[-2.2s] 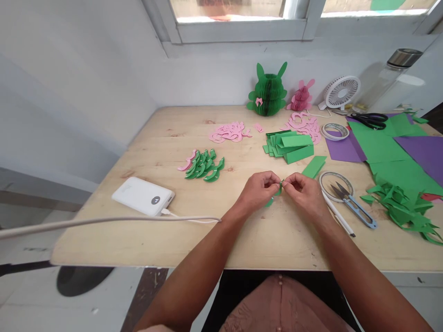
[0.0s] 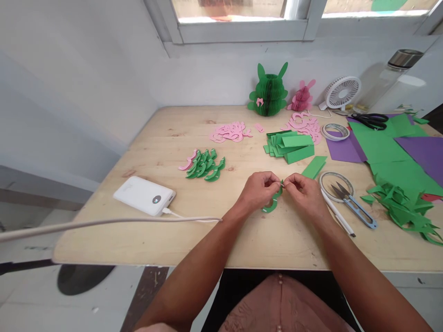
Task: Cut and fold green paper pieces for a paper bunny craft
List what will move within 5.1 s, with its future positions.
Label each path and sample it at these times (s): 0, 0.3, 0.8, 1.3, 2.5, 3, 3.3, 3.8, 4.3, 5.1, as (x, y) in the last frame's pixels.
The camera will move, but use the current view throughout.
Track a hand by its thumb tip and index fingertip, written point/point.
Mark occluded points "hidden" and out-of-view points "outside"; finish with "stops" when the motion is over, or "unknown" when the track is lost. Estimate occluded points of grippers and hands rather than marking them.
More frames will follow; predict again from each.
left hand: (278, 187)/(280, 189) (278, 187)/(279, 188) (276, 184)/(278, 186) (277, 182)/(278, 185) (278, 181)/(278, 186) (278, 181)/(278, 185) (280, 180)/(279, 185) (281, 179)/(279, 184) (282, 181)/(280, 184) (281, 184)/(279, 184)

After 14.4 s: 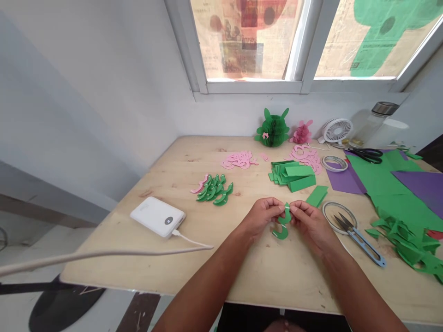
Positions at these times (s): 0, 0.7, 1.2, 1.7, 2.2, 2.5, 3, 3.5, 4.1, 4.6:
curved green paper cutout: (283, 221) (283, 221) (283, 221) (283, 221) (282, 221) (283, 221) (287, 218) (286, 211) stops
left hand: (290, 208)/(284, 212) (290, 208)/(283, 212) (290, 209)/(283, 212) (290, 209)/(283, 212) (290, 208)/(284, 213) (289, 208)/(285, 212) (291, 212)/(291, 205) (290, 214)/(293, 209) (288, 212)/(295, 211) (286, 210)/(297, 208)

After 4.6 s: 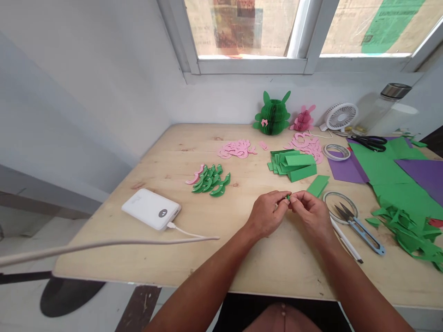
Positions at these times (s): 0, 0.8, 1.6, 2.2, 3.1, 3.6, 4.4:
curved green paper cutout: (287, 199) (287, 201) (288, 201) (286, 205) (282, 202) (283, 202) (277, 201)
left hand: (286, 202)/(298, 199) (279, 206)/(290, 190) (279, 203)/(286, 187) (279, 203)/(285, 187) (277, 201)/(280, 187) (278, 201)/(280, 187) (270, 200)/(272, 183)

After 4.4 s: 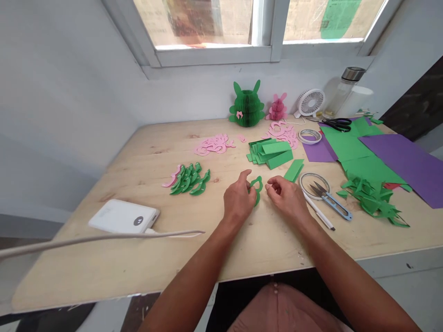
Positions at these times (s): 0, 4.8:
left hand: (251, 189)/(250, 172) (274, 247)/(277, 246)
right hand: (268, 187)/(267, 186) (278, 212)/(274, 209)

